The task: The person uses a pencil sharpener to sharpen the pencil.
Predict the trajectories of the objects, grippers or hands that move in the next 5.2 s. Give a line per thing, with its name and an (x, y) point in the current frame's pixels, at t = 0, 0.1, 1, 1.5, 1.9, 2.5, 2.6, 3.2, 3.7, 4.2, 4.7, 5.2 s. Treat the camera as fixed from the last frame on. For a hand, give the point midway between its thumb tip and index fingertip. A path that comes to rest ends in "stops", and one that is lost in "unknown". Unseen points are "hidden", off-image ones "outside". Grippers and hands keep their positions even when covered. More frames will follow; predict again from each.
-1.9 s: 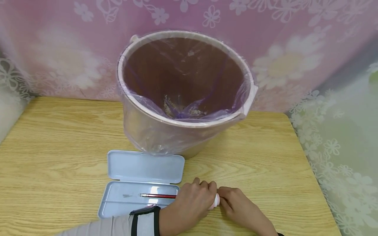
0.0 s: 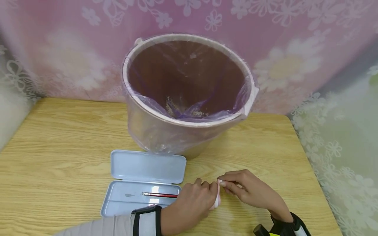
right hand: (224, 186) (224, 185) (216, 216) (222, 226) (225, 224) (227, 209) (227, 207) (221, 187) (220, 208) (223, 224) (227, 218) (226, 190)

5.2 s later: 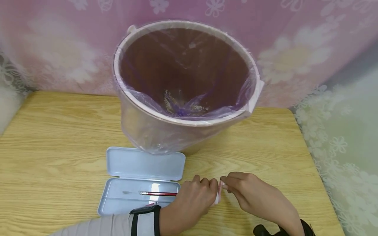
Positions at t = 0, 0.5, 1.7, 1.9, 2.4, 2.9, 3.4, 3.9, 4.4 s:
right hand: (226, 189) (222, 183) (229, 225) (228, 213) (217, 181) (221, 195) (220, 216) (224, 222) (225, 186)

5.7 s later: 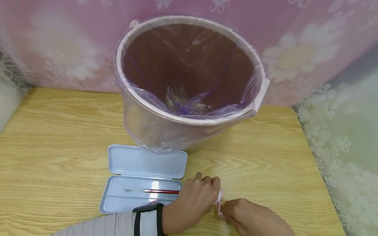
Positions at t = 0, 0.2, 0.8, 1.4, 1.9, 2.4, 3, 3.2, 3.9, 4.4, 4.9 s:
left hand: (211, 188) (211, 188) (214, 189) (212, 190) (212, 189) (213, 189) (214, 190) (218, 188) (213, 191) (213, 189) (219, 188)
right hand: (226, 221) (230, 223) (232, 203) (223, 197) (230, 223) (235, 217) (235, 201) (233, 194) (223, 193) (229, 221) (228, 186)

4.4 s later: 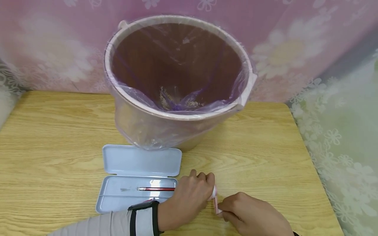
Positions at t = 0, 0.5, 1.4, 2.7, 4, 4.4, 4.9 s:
red pencil: (165, 189) (165, 189) (165, 189) (165, 189) (165, 189) (169, 190) (175, 191)
left hand: (208, 186) (213, 183) (211, 181) (210, 185) (214, 193) (198, 188) (185, 195)
right hand: (224, 216) (222, 182) (219, 177) (225, 195) (211, 189) (206, 188) (186, 191)

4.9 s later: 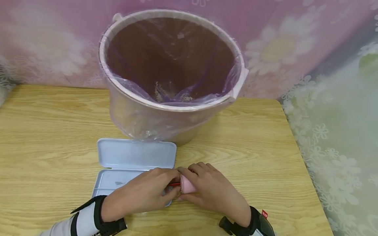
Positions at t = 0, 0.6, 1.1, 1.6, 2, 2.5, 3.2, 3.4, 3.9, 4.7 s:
red pencil: (169, 185) (154, 182) (138, 180) (130, 178) (127, 187) (104, 195) (110, 188) (119, 185) (120, 182) (78, 182)
light blue pencil case: (135, 170) (135, 170) (135, 170) (135, 170) (135, 170) (135, 170) (135, 170) (135, 170) (135, 170) (116, 171)
left hand: (179, 188) (177, 188) (151, 187) (151, 180) (158, 182) (157, 183) (144, 185) (142, 184) (140, 181) (128, 209)
right hand: (181, 185) (182, 183) (182, 181) (181, 182) (181, 182) (181, 183) (177, 181) (173, 186) (162, 213) (155, 204)

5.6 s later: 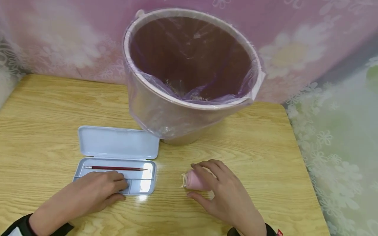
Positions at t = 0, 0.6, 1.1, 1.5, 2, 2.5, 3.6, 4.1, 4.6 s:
pink hand-crank pencil sharpener: (200, 181) (192, 198) (176, 219) (176, 204) (180, 169) (174, 176) (154, 169) (152, 172) (156, 177)
transparent pink shavings drawer: hidden hidden hidden hidden hidden hidden (193, 172) (243, 137) hidden
left hand: (126, 196) (172, 189) (184, 230) (178, 207) (184, 172) (187, 183) (167, 171) (164, 173) (168, 178)
right hand: (191, 181) (195, 194) outside (191, 187) (185, 178) (184, 181) (202, 173) (259, 140) unknown

